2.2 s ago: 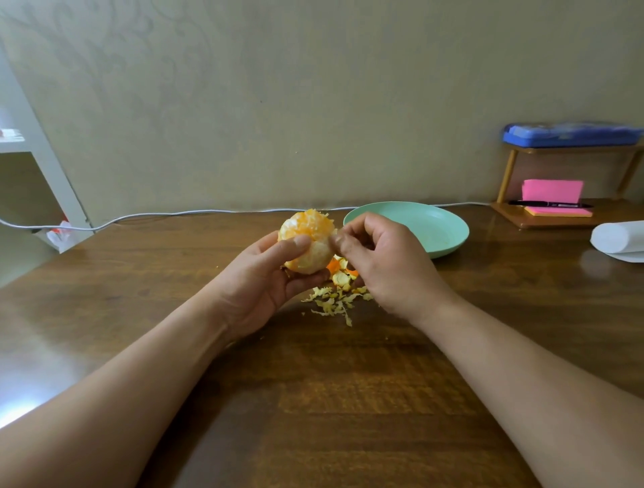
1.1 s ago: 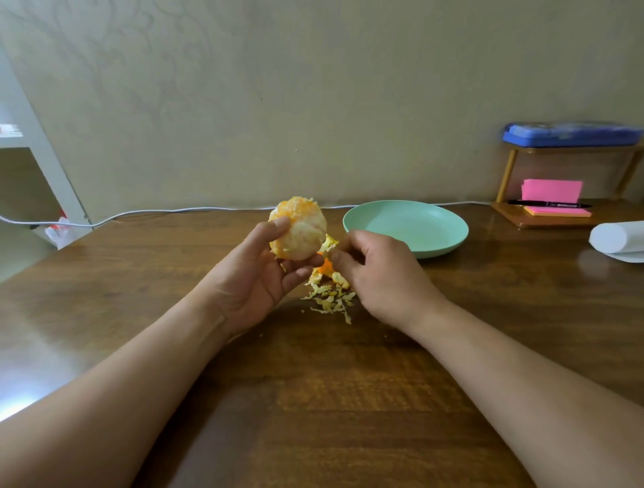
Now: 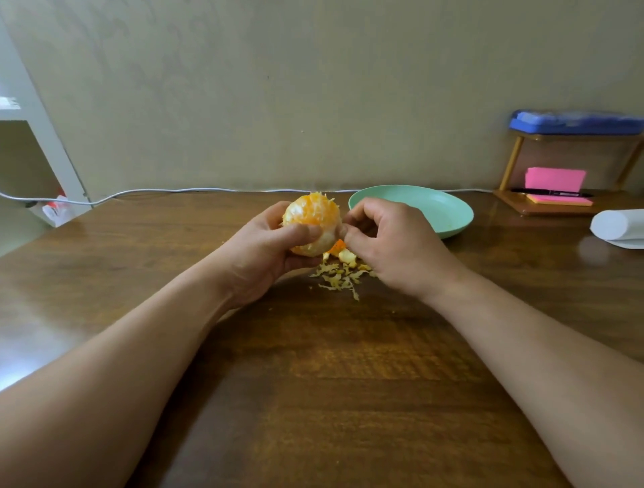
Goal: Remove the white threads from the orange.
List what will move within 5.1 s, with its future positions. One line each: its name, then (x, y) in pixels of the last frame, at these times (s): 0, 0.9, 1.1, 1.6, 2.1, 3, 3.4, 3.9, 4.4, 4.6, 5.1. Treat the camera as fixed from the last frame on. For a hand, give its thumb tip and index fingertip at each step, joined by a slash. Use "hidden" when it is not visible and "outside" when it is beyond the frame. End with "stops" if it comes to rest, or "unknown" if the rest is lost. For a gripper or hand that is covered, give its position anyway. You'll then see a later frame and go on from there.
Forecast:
peeled orange: (312, 224) (309, 234) (311, 237) (315, 228) (300, 216) (314, 227) (311, 230) (310, 236) (313, 227) (297, 216) (296, 217)
left hand: (320, 231)/(319, 213) (313, 235)/(320, 224) (319, 240)/(320, 227) (306, 226)/(330, 231) (294, 211)/(322, 221) (320, 227)/(332, 228) (307, 227)/(326, 233) (318, 233)/(318, 225) (308, 223)/(327, 231) (297, 209)/(313, 219) (295, 210)/(310, 220)
right hand: (340, 228)/(344, 233) (338, 233)/(339, 236) (339, 239)/(344, 243) (347, 230)/(347, 236) (353, 232)/(342, 238) (344, 232)/(347, 238) (350, 224)/(343, 220) (342, 233)/(341, 237) (350, 225)/(351, 234) (356, 231)/(339, 232) (338, 246)/(341, 251)

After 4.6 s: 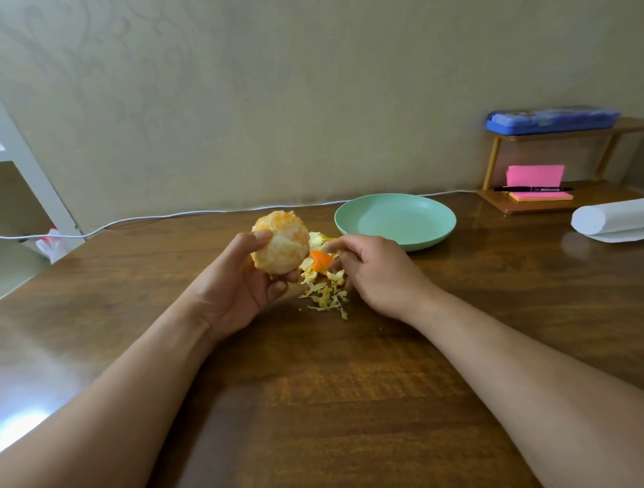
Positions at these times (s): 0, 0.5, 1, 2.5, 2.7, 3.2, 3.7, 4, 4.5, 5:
peeled orange: (280, 242) (279, 242) (287, 249) (295, 246) (295, 246) (297, 245) (293, 245) (284, 239) (286, 239) (292, 245)
left hand: (277, 238)/(297, 242) (277, 237)/(294, 242) (286, 248)/(303, 243) (314, 261)/(292, 232) (315, 265)/(293, 230) (321, 263)/(294, 231) (289, 245)/(305, 244) (274, 233)/(297, 235) (290, 238)/(298, 229) (296, 253)/(300, 233)
right hand: (339, 250)/(324, 252) (322, 267)/(326, 271) (308, 256)/(313, 256) (335, 248)/(327, 259) (319, 250)/(324, 259) (329, 256)/(327, 260) (330, 252)/(329, 257) (333, 251)/(332, 257) (321, 266)/(332, 270) (322, 254)/(328, 250)

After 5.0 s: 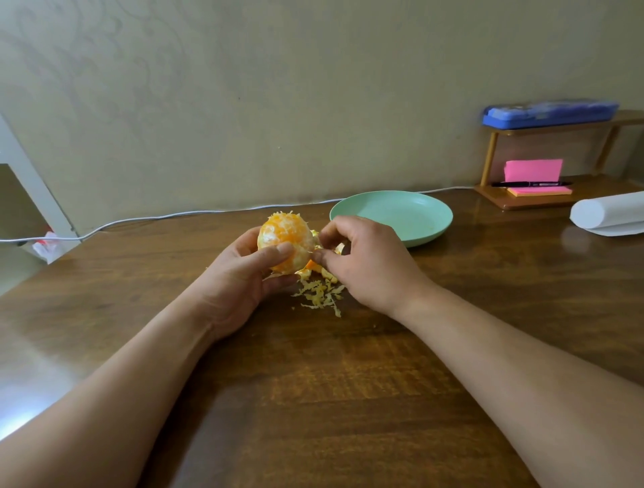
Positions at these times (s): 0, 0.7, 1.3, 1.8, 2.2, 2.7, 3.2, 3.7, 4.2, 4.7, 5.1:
left hand: (288, 249)/(293, 230) (302, 257)/(296, 239) (298, 261)/(293, 240) (294, 253)/(300, 236) (308, 263)/(289, 232) (316, 265)/(293, 232) (310, 270)/(290, 230) (292, 244)/(297, 238) (310, 261)/(286, 219) (319, 262)/(290, 218) (312, 257)/(286, 221)
right hand: (314, 250)/(321, 246) (322, 248)/(327, 259) (319, 252)/(321, 259) (328, 242)/(331, 253) (313, 248)/(318, 254) (324, 252)/(326, 258) (319, 256)/(319, 259) (326, 242)/(323, 249) (316, 248)/(319, 259) (320, 257)/(319, 267) (314, 248)/(316, 257)

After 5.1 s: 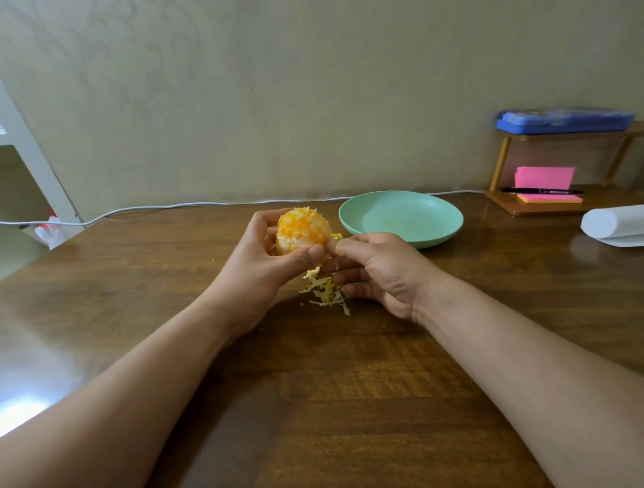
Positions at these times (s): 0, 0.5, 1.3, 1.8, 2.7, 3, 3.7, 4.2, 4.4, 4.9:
peeled orange: (304, 234) (312, 237) (310, 234) (303, 229) (307, 230) (301, 230) (300, 232) (283, 222) (276, 219) (296, 232)
long white pith strand: hidden hidden hidden hidden hidden hidden (327, 221) (331, 217) (348, 221) hidden
left hand: (326, 254)/(298, 216) (337, 255)/(303, 214) (338, 256)/(302, 210) (320, 244)/(295, 217) (330, 249)/(298, 212) (307, 236)/(300, 219) (299, 228)/(318, 226) (271, 217)/(303, 216) (260, 209)/(296, 212) (299, 221)/(310, 222)
right hand: (326, 245)/(327, 254) (335, 251)/(328, 263) (334, 251)/(332, 256) (340, 245)/(334, 247) (334, 246)/(337, 252) (338, 235)/(336, 246) (337, 226)/(331, 228) (350, 221)/(345, 224) (358, 221)/(348, 227) (336, 240)/(336, 229)

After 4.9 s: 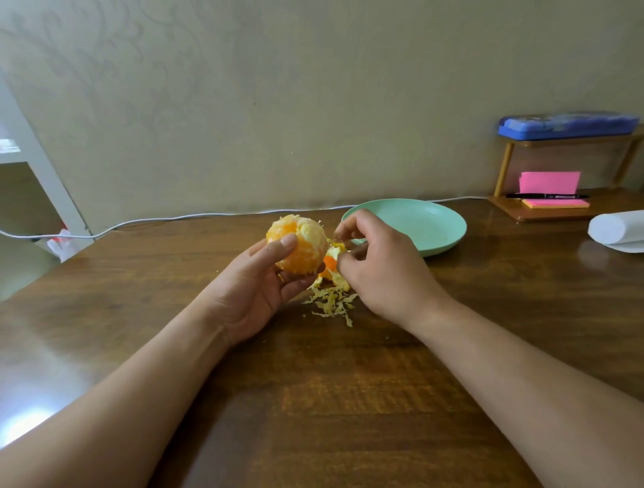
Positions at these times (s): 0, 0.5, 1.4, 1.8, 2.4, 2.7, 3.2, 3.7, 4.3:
left hand: (298, 235)/(312, 233) (289, 230)/(311, 231) (297, 242)/(317, 244) (289, 234)/(308, 236) (307, 247)/(318, 249) (291, 235)/(317, 244) (281, 230)/(311, 242) (294, 234)/(317, 244) (282, 224)/(312, 242)
right hand: (337, 252)/(337, 241) (329, 240)/(328, 240) (339, 246)/(342, 258) (325, 248)/(328, 251) (330, 259)/(342, 268) (342, 246)/(345, 257) (323, 256)/(328, 254) (332, 257)/(342, 263) (337, 251)/(343, 256)

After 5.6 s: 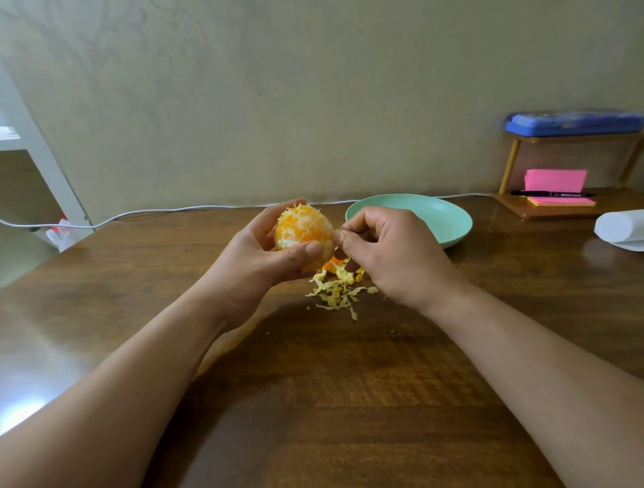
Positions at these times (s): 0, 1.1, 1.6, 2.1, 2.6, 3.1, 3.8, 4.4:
peeled orange: (305, 236) (308, 236) (286, 228) (285, 230) (289, 236) (301, 242) (304, 244) (305, 245)
left hand: (318, 251)/(308, 208) (320, 258)/(311, 204) (290, 229)/(297, 212) (285, 237)/(294, 216) (293, 240)/(298, 218) (304, 258)/(308, 216) (318, 265)/(309, 213) (326, 275)/(313, 207)
right hand: (339, 234)/(341, 243) (345, 241)/(351, 248) (358, 247)/(340, 266) (335, 240)/(332, 259) (333, 272)/(335, 261) (326, 238)/(334, 239) (337, 242)/(335, 240) (336, 244)/(342, 252)

